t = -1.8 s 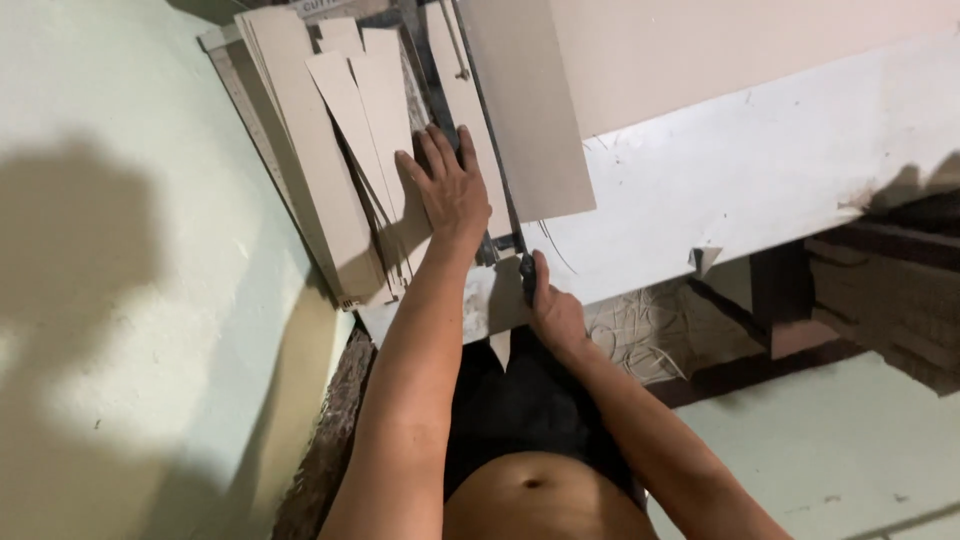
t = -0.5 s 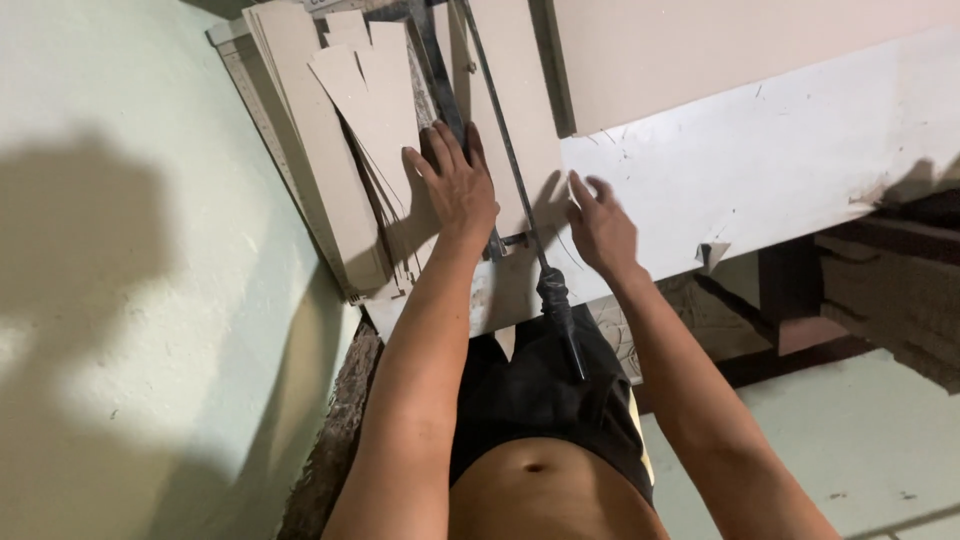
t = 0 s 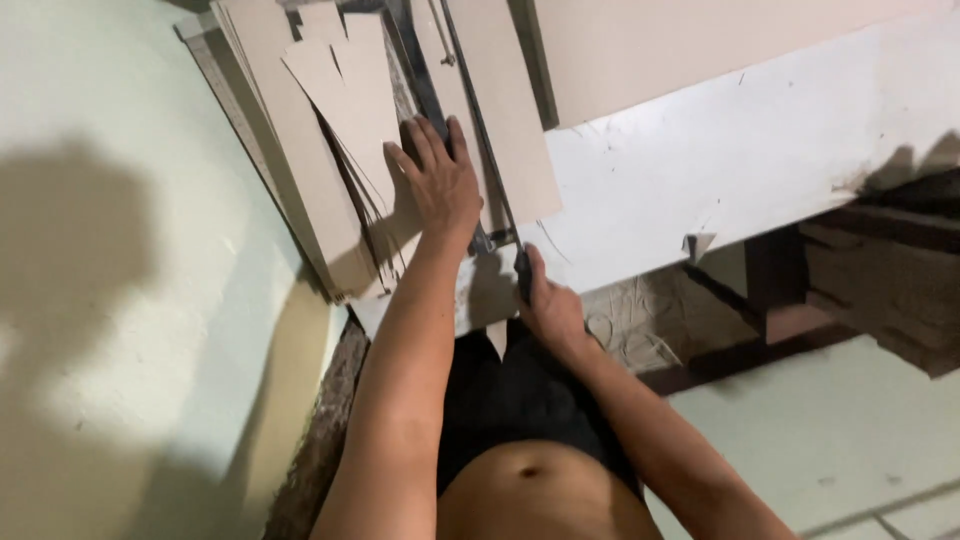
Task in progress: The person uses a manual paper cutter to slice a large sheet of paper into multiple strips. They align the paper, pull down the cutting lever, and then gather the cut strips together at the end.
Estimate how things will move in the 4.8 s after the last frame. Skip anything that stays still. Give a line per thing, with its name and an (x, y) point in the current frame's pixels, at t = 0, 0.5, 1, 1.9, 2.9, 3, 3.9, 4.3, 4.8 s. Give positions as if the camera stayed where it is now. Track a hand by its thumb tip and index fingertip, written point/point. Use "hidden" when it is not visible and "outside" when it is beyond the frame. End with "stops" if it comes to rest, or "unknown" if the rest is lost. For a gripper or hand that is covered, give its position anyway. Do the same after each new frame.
beige cardboard sheet: (492, 112) (505, 106) (501, 111) (480, 122) (479, 129) (482, 125) (493, 113) (486, 114) (489, 140)
beige cardboard strip: hidden (457, 99) (379, 145) (376, 134) hidden hidden hidden hidden hidden
beige cardboard strip: hidden hidden hidden hidden hidden hidden (457, 102) (388, 155) (378, 145)
left hand: (479, 210)/(453, 132) (485, 200)/(486, 153) (445, 251)/(451, 251) (474, 188)/(459, 144) (462, 200)/(444, 134) (464, 192)/(444, 147) (474, 205)/(477, 169) (463, 278)/(456, 284) (444, 233)/(452, 219)
right hand: (520, 298)/(532, 250) (522, 320)/(550, 256) (534, 202)/(559, 185) (518, 208)/(515, 178) (528, 210)/(528, 177) (534, 257)/(553, 206) (517, 335)/(544, 266) (510, 201)/(528, 180) (514, 209)/(519, 185)

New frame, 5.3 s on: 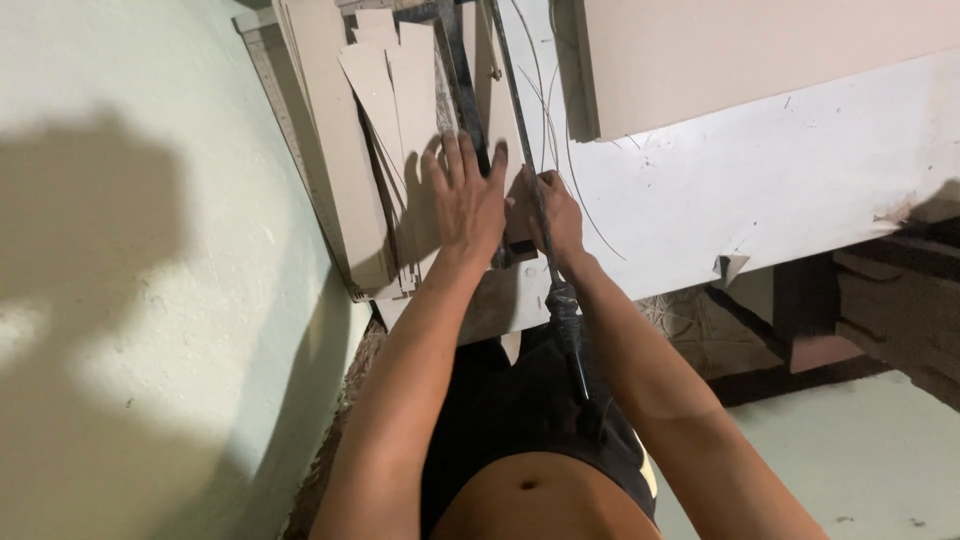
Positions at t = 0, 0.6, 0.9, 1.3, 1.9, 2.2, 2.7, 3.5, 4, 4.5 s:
cutter lever with black handle: (542, 222) (542, 219) (531, 219) (563, 230) (561, 244) (569, 253) (491, 224) stops
beige cardboard sheet: (499, 123) (506, 121) (500, 127) (503, 119) (427, 165) (396, 156) (401, 155) hidden hidden hidden
thin paper trimmings: (558, 143) (558, 143) (558, 143) (558, 143) (558, 143) (558, 143) (558, 143) (545, 107) (560, 121) (642, 235)
left hand: (506, 201)/(499, 150) (495, 206)/(493, 133) (499, 209)/(493, 130) (520, 231)/(525, 204) (487, 288)/(493, 279) (458, 260)/(461, 251) (451, 201)/(402, 157) (461, 382)/(444, 351) (425, 396)/(402, 364) (441, 373)/(421, 338)
right hand: (530, 204)/(525, 192) (532, 337)/(574, 266) (542, 316)/(557, 258) (571, 358)/(591, 279) (574, 357)/(582, 284) (573, 360)/(581, 288) (579, 304)/(588, 253) (533, 139)/(534, 119) (573, 179)/(577, 164) (651, 293)/(660, 292)

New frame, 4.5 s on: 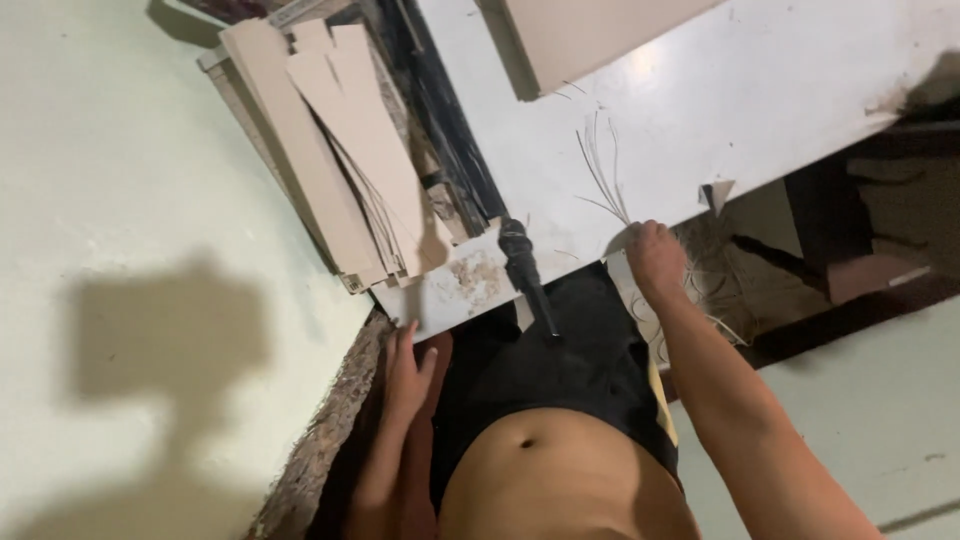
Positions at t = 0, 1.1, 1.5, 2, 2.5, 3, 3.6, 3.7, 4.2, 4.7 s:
fanned bunch of cardboard strips: (365, 150) (365, 150) (342, 136) (346, 137) (364, 148) (362, 146) (386, 103) (392, 110) (365, 148) (301, 143)
stack of long cardboard strips: (300, 158) (300, 158) (300, 158) (300, 158) (300, 158) (300, 158) (277, 143) (287, 140) (312, 145) (285, 159)
left hand: (432, 346)/(411, 317) (388, 195)/(328, 179) (380, 178)/(310, 165) (376, 167)/(330, 157) (366, 170)/(346, 156) (353, 172)/(342, 159) (296, 189)/(264, 174) (301, 183)/(264, 177) (319, 182)/(301, 182) (207, 171)/(266, 180)
right hand: (635, 240)/(644, 238) (548, 146)/(532, 115) (350, 137)/(379, 123) (313, 118)/(362, 141) (315, 142)/(374, 147) (323, 152)/(381, 148) (343, 95)/(386, 83) (352, 112)/(400, 92) (361, 183)/(372, 122) (285, 162)/(317, 105)

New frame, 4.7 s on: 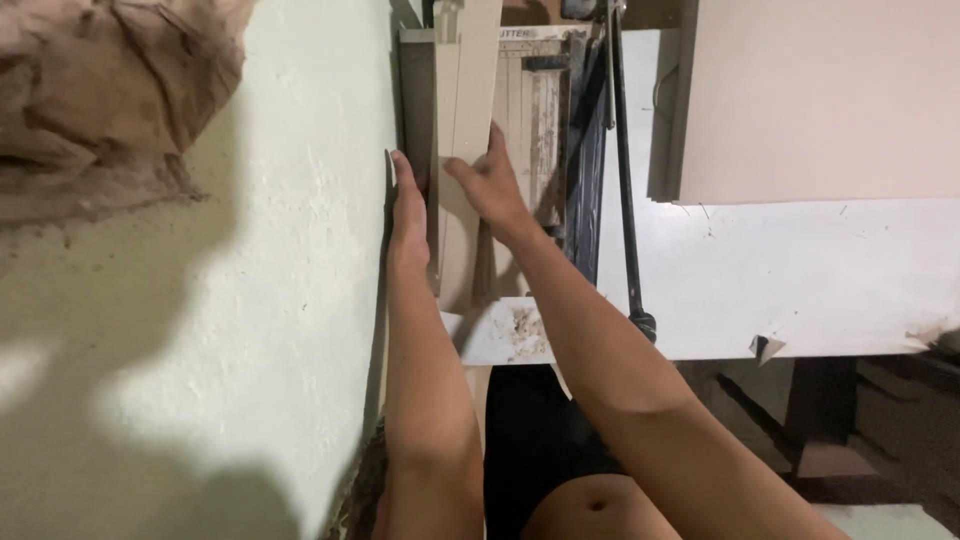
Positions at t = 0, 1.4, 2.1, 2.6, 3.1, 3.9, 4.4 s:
fanned bunch of cardboard strips: (468, 150) (502, 246) (475, 188) (484, 194) (499, 173) (485, 168) (490, 141)
left hand: (395, 145)/(414, 167) (510, 288)/(457, 263) (450, 232)/(440, 201) (526, 248)/(449, 221) (520, 247)/(440, 194) (553, 231)/(450, 165) (523, 223)/(437, 151)
right hand: (449, 162)/(492, 122) (499, 227)/(508, 234) (502, 200)/(520, 193) (457, 229)/(452, 172) (512, 207)/(527, 133) (557, 282)/(537, 66) (478, 259)/(497, 20)

